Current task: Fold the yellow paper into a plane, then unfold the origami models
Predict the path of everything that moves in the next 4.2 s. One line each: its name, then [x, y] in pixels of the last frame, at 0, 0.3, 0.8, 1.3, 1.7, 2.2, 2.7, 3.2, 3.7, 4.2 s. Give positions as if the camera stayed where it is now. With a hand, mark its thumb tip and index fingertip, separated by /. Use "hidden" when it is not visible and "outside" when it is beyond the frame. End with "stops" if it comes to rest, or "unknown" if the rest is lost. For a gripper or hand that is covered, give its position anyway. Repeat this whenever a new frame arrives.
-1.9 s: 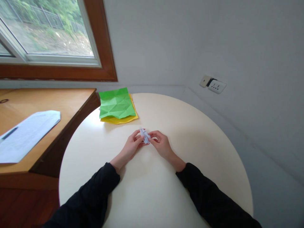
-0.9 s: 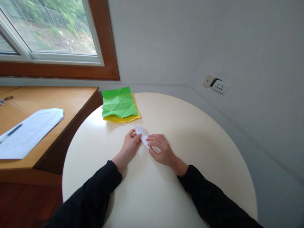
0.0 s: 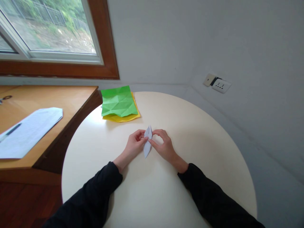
white origami paper: [148, 140] [149, 138] [147, 137] [151, 133] [148, 136] [151, 136] [149, 138] [149, 136] [150, 139] [150, 139]
left hand: [151, 138]/[148, 134] [150, 137]/[149, 137] [148, 134]/[148, 136] [150, 136]/[151, 137] [149, 137]/[145, 141] [149, 136]/[149, 141] [148, 136]/[146, 141] [149, 139]/[149, 141] [150, 137]/[145, 143] [150, 139]/[149, 141]
right hand: [150, 139]/[151, 136] [152, 138]/[150, 139] [150, 140]/[152, 133] [152, 135]/[156, 131] [152, 137]/[151, 136] [152, 136]/[149, 136] [150, 138]/[150, 132] [151, 137]/[149, 131] [153, 135]/[149, 133] [150, 137]/[150, 134]

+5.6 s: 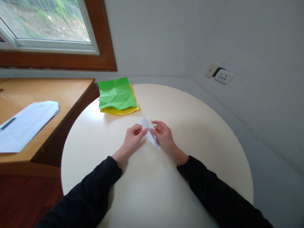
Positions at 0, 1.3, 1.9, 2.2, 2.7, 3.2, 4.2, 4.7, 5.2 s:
left hand: [148, 129]/[144, 134] [149, 129]/[146, 131] [147, 128]/[145, 130] [145, 128]/[144, 129] [150, 129]/[148, 131] [147, 128]/[144, 125] [143, 131]/[147, 125] stops
right hand: [150, 129]/[152, 123] [149, 129]/[152, 128] [152, 128]/[152, 126] [150, 130]/[153, 125] [147, 131]/[151, 131] [150, 128]/[153, 127] [153, 129]/[150, 125] stops

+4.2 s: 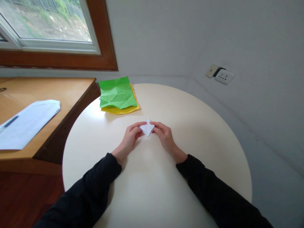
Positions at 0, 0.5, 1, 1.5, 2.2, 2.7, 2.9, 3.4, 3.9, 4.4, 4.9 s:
right hand: [153, 128]/[150, 124] [153, 128]/[150, 123] [151, 132]/[150, 124] [156, 126]/[151, 125] [153, 126]/[150, 124] [152, 125]/[154, 125] [151, 125]/[154, 123] [149, 128]/[151, 130] [149, 132]/[146, 123] [151, 136]/[144, 125] [153, 134]/[148, 124]

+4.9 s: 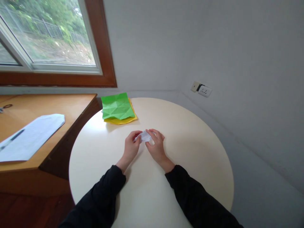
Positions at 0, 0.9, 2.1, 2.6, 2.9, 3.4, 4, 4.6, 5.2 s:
left hand: [141, 135]/[142, 133] [143, 137]/[146, 136] [144, 138]/[146, 139] [142, 138]/[145, 136] [142, 141]/[146, 136] [146, 139]/[147, 140] [143, 139]/[142, 132] [145, 138]/[145, 136] [146, 138]/[145, 140]
right hand: [149, 140]/[145, 131] [150, 138]/[148, 139] [151, 138]/[151, 138] [152, 138]/[148, 137] [152, 141]/[148, 137] [151, 139]/[149, 140] [151, 139]/[153, 139] [150, 140]/[148, 136] [151, 139]/[150, 140]

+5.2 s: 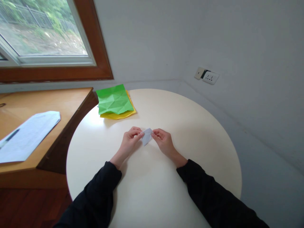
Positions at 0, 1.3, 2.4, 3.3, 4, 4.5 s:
white origami paper: [147, 136] [147, 137] [153, 136] [151, 138] [148, 135] [145, 134]
left hand: [145, 134]/[144, 136] [147, 135]/[149, 130] [147, 135]/[149, 130] [147, 137]/[146, 132] [142, 131]/[140, 130] [138, 130]/[136, 131]
right hand: [151, 133]/[150, 135] [147, 140]/[148, 134] [155, 131]/[154, 132] [152, 133]/[151, 134] [153, 132]/[155, 129] [155, 130]/[157, 131]

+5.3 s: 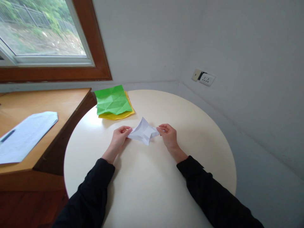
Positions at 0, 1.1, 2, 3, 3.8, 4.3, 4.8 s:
white origami paper: [143, 132] [144, 136] [138, 134] [140, 134] stops
left hand: [134, 129]/[131, 130] [140, 136]/[138, 128] [131, 129]/[130, 136] [131, 134]/[135, 126] [141, 138]/[135, 127] [142, 139]/[135, 128] [143, 141]/[135, 127]
right hand: [156, 128]/[159, 127] [156, 128]/[158, 129] [142, 147]/[146, 152] [150, 141]/[148, 134] [136, 102]/[146, 107] [135, 127]/[142, 123] [138, 124]/[142, 125]

